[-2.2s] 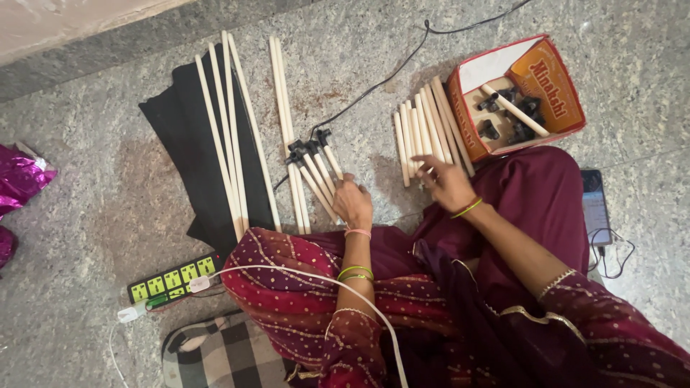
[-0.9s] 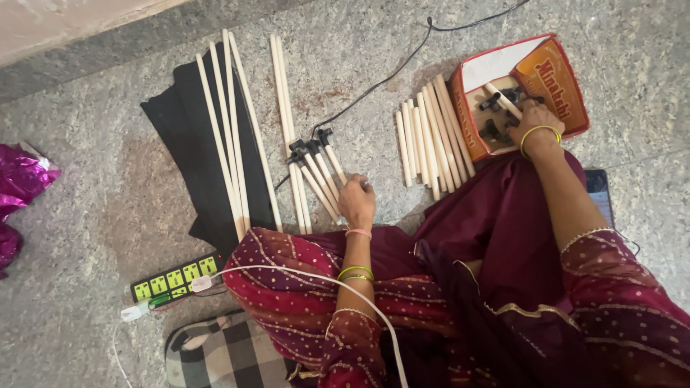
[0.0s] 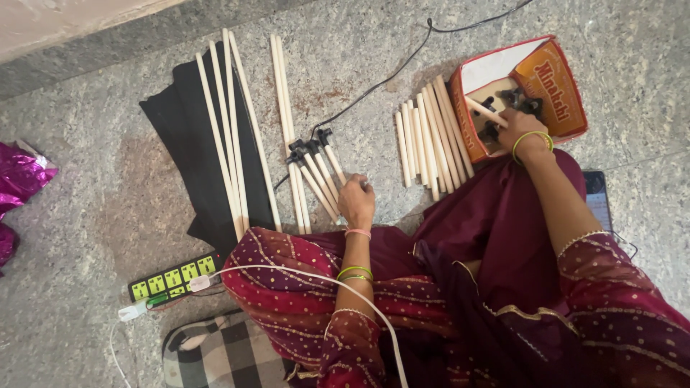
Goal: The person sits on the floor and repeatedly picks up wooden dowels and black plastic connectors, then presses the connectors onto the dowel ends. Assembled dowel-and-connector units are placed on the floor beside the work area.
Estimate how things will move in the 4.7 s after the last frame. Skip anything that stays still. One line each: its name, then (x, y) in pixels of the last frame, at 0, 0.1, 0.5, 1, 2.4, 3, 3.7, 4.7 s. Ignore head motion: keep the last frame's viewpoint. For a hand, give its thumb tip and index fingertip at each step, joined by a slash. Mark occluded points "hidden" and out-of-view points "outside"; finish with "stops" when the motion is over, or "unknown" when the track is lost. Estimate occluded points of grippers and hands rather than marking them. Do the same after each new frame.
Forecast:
short pale wooden dowel: (494, 115) (494, 117) (491, 120) (493, 113) (406, 163) stops
black plastic connector: (489, 133) (489, 133) (490, 134) (494, 126) (400, 173) (380, 171) (360, 166) (371, 113)
left hand: (368, 185)/(364, 179) (368, 185)/(365, 179) (368, 185)/(366, 179) (369, 186)/(366, 179) (403, 184)/(397, 162) (395, 173)/(388, 162) (372, 164)/(356, 163) (365, 170)/(358, 171)
right hand: (502, 127)/(502, 118) (502, 130)/(500, 119) (489, 143)/(496, 124) (492, 131)/(502, 117) (407, 185)/(410, 168) (411, 181)/(412, 166) (418, 177)/(415, 167) (419, 179)/(418, 169)

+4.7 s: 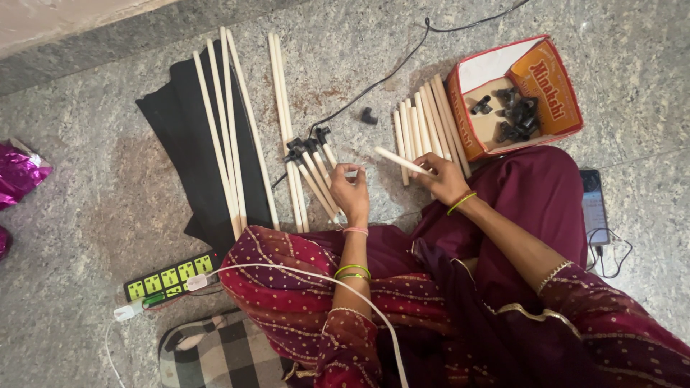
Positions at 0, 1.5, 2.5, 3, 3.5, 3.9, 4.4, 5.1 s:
short pale wooden dowel: (408, 164) (390, 188) (388, 187) (391, 187) (398, 185) (400, 175) (405, 170) (418, 158)
black plastic connector: (369, 116) (369, 116) (380, 122) (398, 164) (386, 179) (384, 177) (383, 175) (358, 160)
left hand: (362, 168)/(355, 169) (364, 159)/(373, 162) (368, 160)/(370, 160) (371, 163)/(371, 161) (379, 165)/(377, 163) (395, 175)/(386, 162) (397, 181)/(391, 163) (372, 166)/(353, 151)
right hand: (417, 177)/(416, 167) (399, 160)/(392, 144) (390, 138)/(379, 133) (398, 166)/(393, 159) (395, 188)/(395, 174) (397, 180)/(396, 166) (403, 172)/(402, 160) (421, 172)/(419, 155)

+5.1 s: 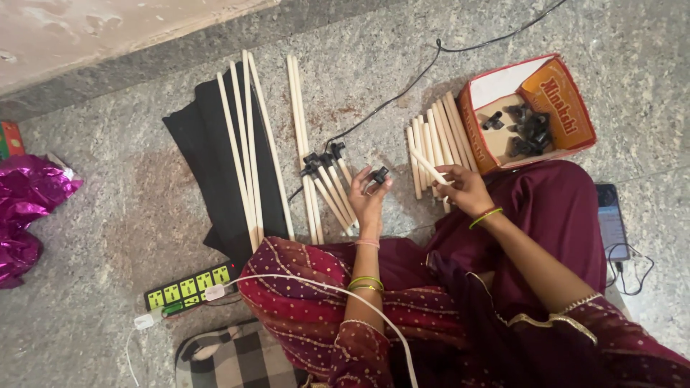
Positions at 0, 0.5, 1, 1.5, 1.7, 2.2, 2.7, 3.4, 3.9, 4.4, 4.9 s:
short pale wooden dowel: (436, 175) (424, 180) (418, 183) (413, 189) (413, 188) (415, 189) (411, 198) (408, 203) (404, 198) (403, 205) (407, 197)
black plastic connector: (377, 176) (375, 178) (372, 170) (375, 170) (376, 169) (379, 170) (376, 182) (379, 185) (368, 188) (372, 186) (368, 191)
left hand: (390, 182)/(372, 168) (389, 184)/(371, 167) (380, 175)/(371, 166) (371, 173)/(370, 169) (373, 173)/(371, 169) (381, 175)/(373, 170) (366, 170)/(369, 175) (368, 171)/(382, 170) (354, 177)/(371, 184) (358, 174)/(376, 186) (354, 178)/(363, 174)
right hand: (439, 188)/(437, 171) (430, 192)/(426, 177) (428, 197)/(424, 181) (425, 202)/(418, 187) (425, 201)/(419, 186) (426, 201)/(420, 186) (422, 208)/(416, 194) (417, 213)/(410, 201) (419, 204)/(415, 195) (420, 212)/(414, 210) (423, 205)/(417, 192)

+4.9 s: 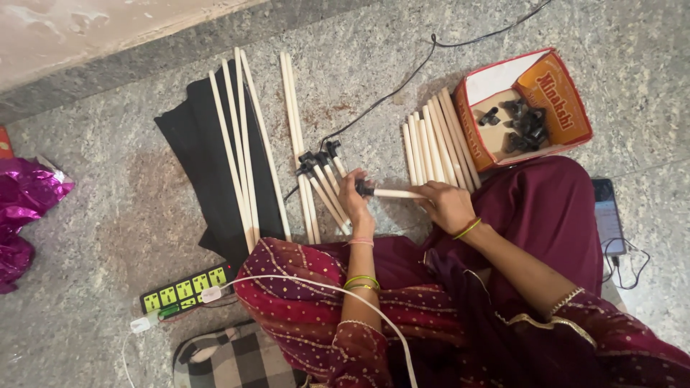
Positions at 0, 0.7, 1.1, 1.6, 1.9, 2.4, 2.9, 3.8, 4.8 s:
short pale wooden dowel: (402, 194) (398, 202) (397, 206) (400, 192) (398, 199) (399, 203) (396, 206) stops
left hand: (349, 175)/(358, 171) (355, 170)/(367, 186) (357, 170)/(369, 188) (351, 174)/(360, 175) (355, 174)/(369, 186) (359, 172)/(373, 188) (350, 174)/(367, 190) (367, 172)/(369, 187) (365, 169)/(366, 174)
right hand: (418, 202)/(412, 189) (410, 209)/(407, 200) (412, 213)/(407, 206) (414, 199)/(407, 187) (414, 206)/(404, 192) (410, 211)/(406, 201) (407, 213)/(403, 205) (410, 211)/(404, 200) (405, 213)/(399, 211)

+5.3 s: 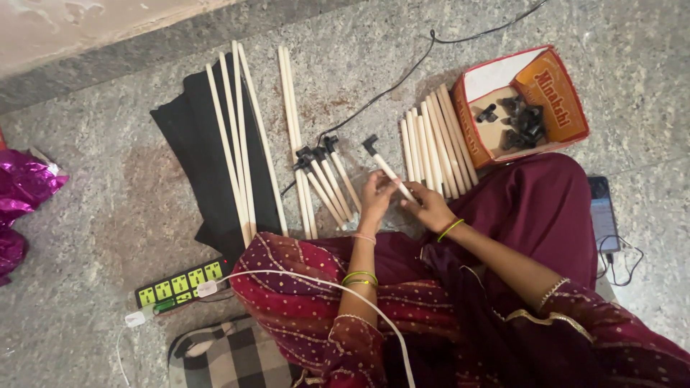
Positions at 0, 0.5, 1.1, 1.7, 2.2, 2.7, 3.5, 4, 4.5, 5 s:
short pale wooden dowel: (395, 179) (354, 180) (346, 177) (345, 171) stops
black plastic connector: (370, 144) (322, 151) (325, 144) stops
left hand: (398, 180)/(392, 172) (357, 178)/(332, 166) (355, 185)/(342, 171) (364, 185)/(340, 171) (365, 187)/(341, 171) (365, 188)/(340, 172) (364, 188)/(339, 172) (364, 189)/(342, 171) (365, 183)/(359, 169) (375, 185)/(374, 172)
right hand: (403, 203)/(403, 186) (405, 210)/(399, 195) (406, 209)/(400, 198) (406, 209)/(400, 200) (406, 209)/(401, 202) (406, 209)/(401, 202) (406, 208)/(401, 200) (406, 208)/(401, 200) (410, 195)/(402, 186) (478, 131)/(476, 118)

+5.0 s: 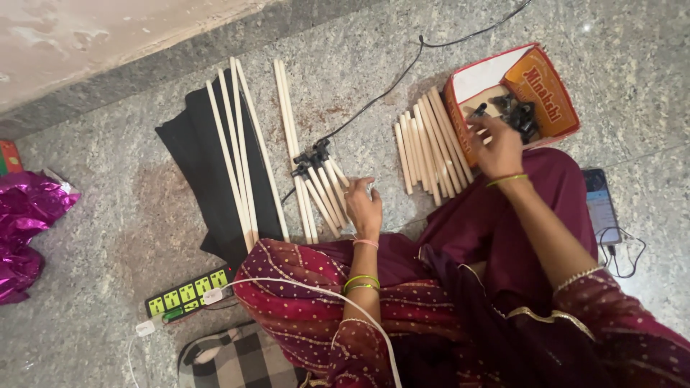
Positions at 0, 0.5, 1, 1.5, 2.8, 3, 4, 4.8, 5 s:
black plastic connector: (479, 111) (479, 111) (466, 116) (466, 113) (458, 107) (409, 145) (377, 188) stops
left hand: (373, 192)/(371, 180) (375, 191)/(375, 181) (379, 194)/(379, 183) (380, 192)/(380, 182) (385, 186)/(384, 179) (383, 176)/(383, 172) stops
right hand: (472, 135)/(469, 122) (477, 137)/(485, 115) (467, 129)/(468, 110) (472, 129)/(477, 115) (460, 131)/(458, 114) (425, 165)/(416, 153) (443, 164)/(458, 136) (442, 159)/(447, 144) (447, 159)/(449, 145)

